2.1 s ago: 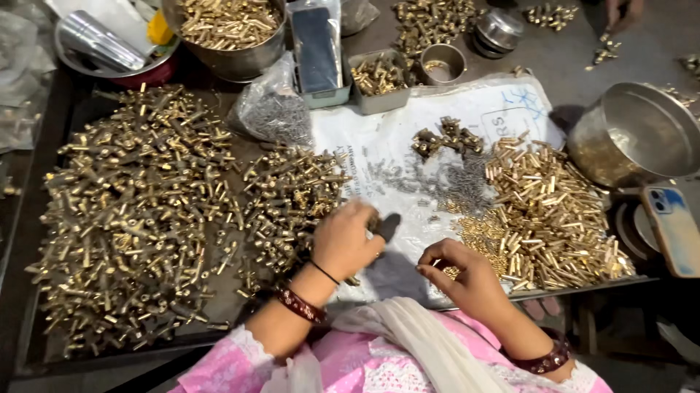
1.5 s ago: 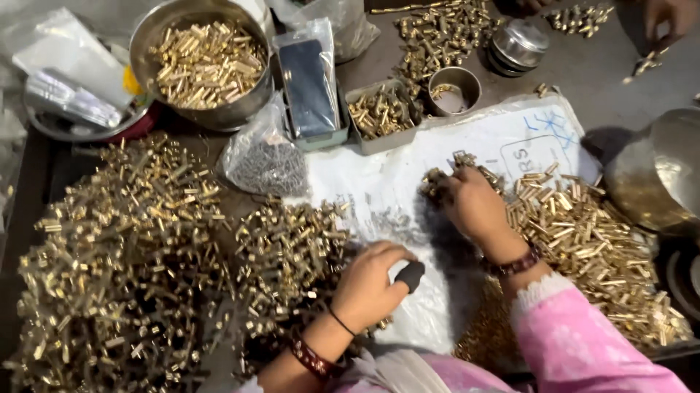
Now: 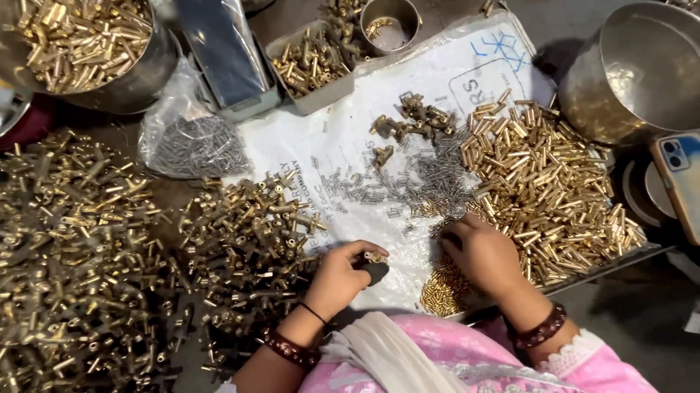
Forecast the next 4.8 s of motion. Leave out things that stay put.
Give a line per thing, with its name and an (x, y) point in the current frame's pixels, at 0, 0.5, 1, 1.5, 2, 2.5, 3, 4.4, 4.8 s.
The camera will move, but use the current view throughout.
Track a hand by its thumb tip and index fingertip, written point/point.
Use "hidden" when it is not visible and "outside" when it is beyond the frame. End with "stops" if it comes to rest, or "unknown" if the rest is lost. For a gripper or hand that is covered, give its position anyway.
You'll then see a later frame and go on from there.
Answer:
small brass fitting: (373, 258) (400, 276) (397, 269) (393, 265) (405, 283) (397, 277) (386, 302) (387, 296) (379, 285)
left hand: (382, 268)/(387, 254) (403, 293)/(416, 275) (407, 285)/(410, 272) (397, 284)/(403, 258) (399, 303)/(410, 284) (402, 296)/(406, 288) (396, 278)/(406, 294) (379, 263)/(393, 283) (382, 260)/(389, 287)
right hand: (445, 244)/(449, 230) (428, 274)/(420, 259) (497, 189)/(490, 178) (426, 268)/(414, 256) (427, 274)/(414, 267) (411, 273)/(404, 267) (446, 257)/(442, 228) (404, 299)/(404, 286) (439, 158)/(437, 148)

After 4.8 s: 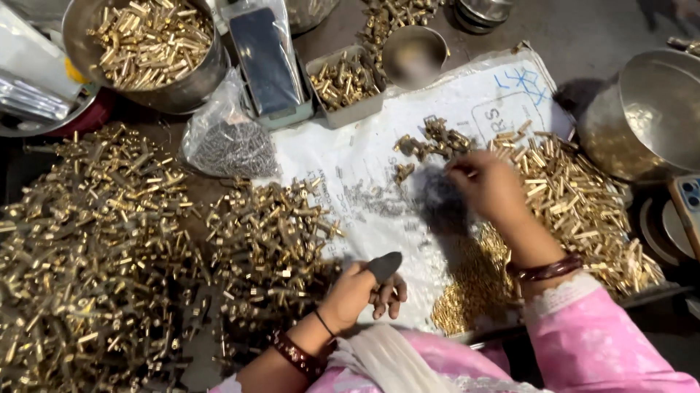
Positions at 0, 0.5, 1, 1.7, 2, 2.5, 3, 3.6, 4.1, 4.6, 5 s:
small brass fitting: hidden (404, 216) (378, 270) (390, 264) (392, 270) (391, 266) (403, 284) hidden hidden hidden hidden
left hand: (391, 270)/(396, 297) (388, 277)/(391, 247) (389, 284)/(397, 263) (398, 283)/(409, 267) (398, 287)/(414, 271) (399, 282)/(409, 276) (402, 306)/(419, 285) (396, 265)/(406, 287) (390, 254)/(402, 287) (380, 261)/(397, 274) (382, 262)/(398, 265)
right hand: (453, 176)/(452, 167) (410, 228)/(413, 215) (392, 174)/(394, 169) (409, 260)/(402, 257) (495, 176)/(501, 166) (494, 176)/(498, 170) (424, 270)/(416, 259) (460, 244)/(456, 232) (434, 264)/(438, 256) (399, 289)/(399, 279) (397, 274)/(397, 264)

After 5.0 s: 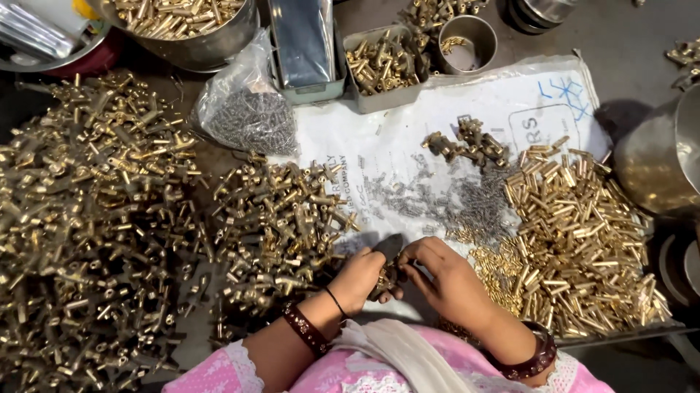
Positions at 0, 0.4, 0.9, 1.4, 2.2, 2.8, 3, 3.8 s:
small brass fitting: hidden hidden hidden hidden (385, 261) (392, 255) (394, 261) (400, 263)
left hand: (388, 256)/(404, 261) (385, 253)/(402, 254) (393, 254)/(408, 262) (396, 256)/(407, 271) (398, 274)/(405, 270) (386, 275)/(404, 260) (387, 280)/(405, 263) (401, 273)/(414, 259)
right hand: (407, 272)/(408, 262) (404, 269)/(403, 257) (405, 279)/(408, 267) (441, 155)/(443, 138) (424, 170)/(426, 166) (423, 266)/(416, 257) (423, 276)/(418, 267) (416, 267)/(415, 260)

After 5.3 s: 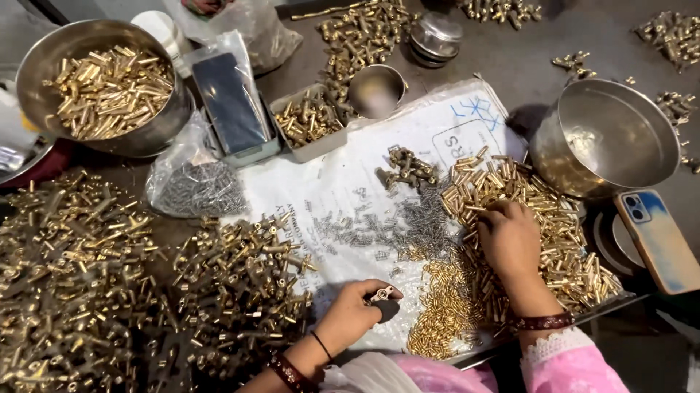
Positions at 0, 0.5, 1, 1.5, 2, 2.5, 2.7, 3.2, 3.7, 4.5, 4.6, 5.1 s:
small brass fitting: (382, 294) (375, 294) (388, 312) (390, 316) hidden hidden hidden hidden hidden hidden hidden hidden
handful of assembled brass fittings: hidden hidden hidden hidden (370, 349) (360, 325) (349, 309) (356, 319) (359, 321) (377, 312) (378, 315) (380, 320)
left hand: (394, 306)/(401, 296) (374, 313)/(385, 296) (388, 329)/(400, 312) (394, 332)/(403, 330) (390, 314)/(403, 322) (368, 293)/(381, 312) (350, 271)/(366, 296) (358, 282)/(375, 301) (355, 287)/(375, 290) (363, 290)/(372, 290) (368, 290)/(379, 292) (373, 296)/(387, 295)
right hand: (480, 225)/(484, 215) (411, 285)/(407, 275) (407, 301)/(394, 277) (403, 315)/(388, 294) (408, 326)/(398, 298) (426, 277)/(428, 269) (427, 280)/(430, 272) (406, 293)/(399, 279) (379, 314)/(379, 302) (387, 306)/(386, 294) (391, 306)/(390, 296) (396, 308)/(391, 303)

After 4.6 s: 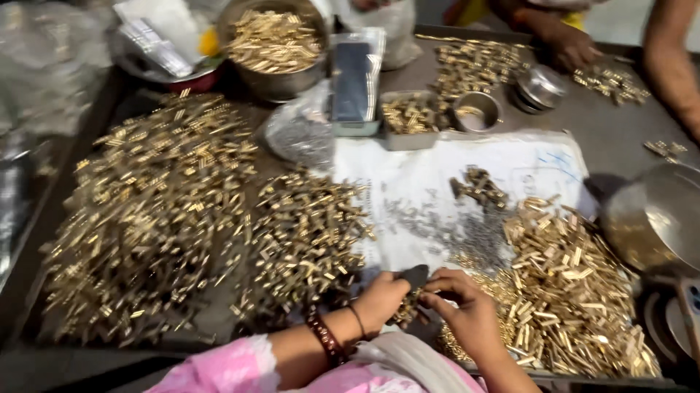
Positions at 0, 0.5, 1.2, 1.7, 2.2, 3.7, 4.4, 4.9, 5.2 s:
small brass fitting: hidden hidden hidden hidden hidden hidden (438, 250) (416, 272) (400, 269)
handful of assembled brass fittings: (409, 308) (412, 310) (407, 292) (412, 302) (407, 298) (404, 302) (398, 304) (393, 307) (389, 298)
left hand: (408, 282)/(416, 288) (414, 286)/(425, 291) (420, 262)/(427, 276) (414, 276)/(423, 282) (407, 277)/(410, 288) (412, 279)/(421, 291) (417, 288)/(421, 273) (415, 287)/(424, 282) (410, 279)/(417, 276)
right hand: (428, 300)/(430, 291) (431, 304)/(428, 299) (427, 290)/(426, 285) (428, 294)/(429, 290) (429, 292)/(431, 286) (427, 297)/(428, 288) (460, 240)/(458, 237) (444, 205)/(440, 194) (438, 229)/(436, 219)

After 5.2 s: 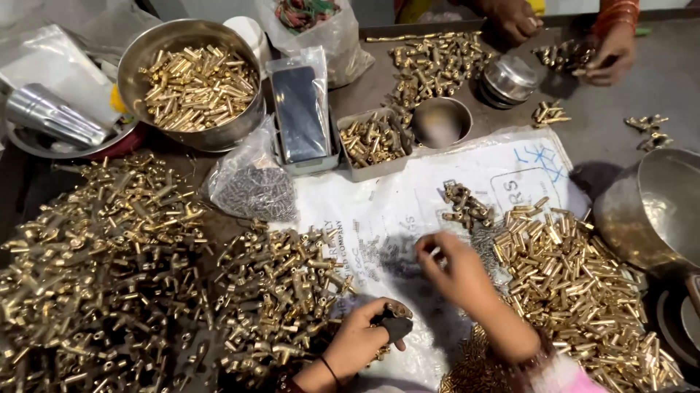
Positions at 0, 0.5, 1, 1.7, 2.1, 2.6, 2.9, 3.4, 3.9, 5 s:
small brass fitting: (388, 312) (404, 332) (410, 326) (411, 340) (409, 359) hidden hidden hidden hidden hidden
left hand: (401, 323)/(409, 315) (406, 348)/(413, 333) (410, 350)/(431, 331) (419, 358)/(428, 349) (416, 374)/(423, 363) (409, 321)/(421, 344) (393, 302)/(408, 328) (392, 305)/(410, 329) (398, 313)/(411, 330) (335, 297)/(333, 268)
right hand: (422, 258)/(418, 247) (419, 344)/(419, 335) (527, 248)/(534, 236) (436, 327)/(427, 319) (430, 358)/(422, 352) (485, 297)/(480, 286) (451, 329)/(452, 316) (438, 335)/(440, 325) (413, 350)/(418, 337) (450, 235)/(451, 228)

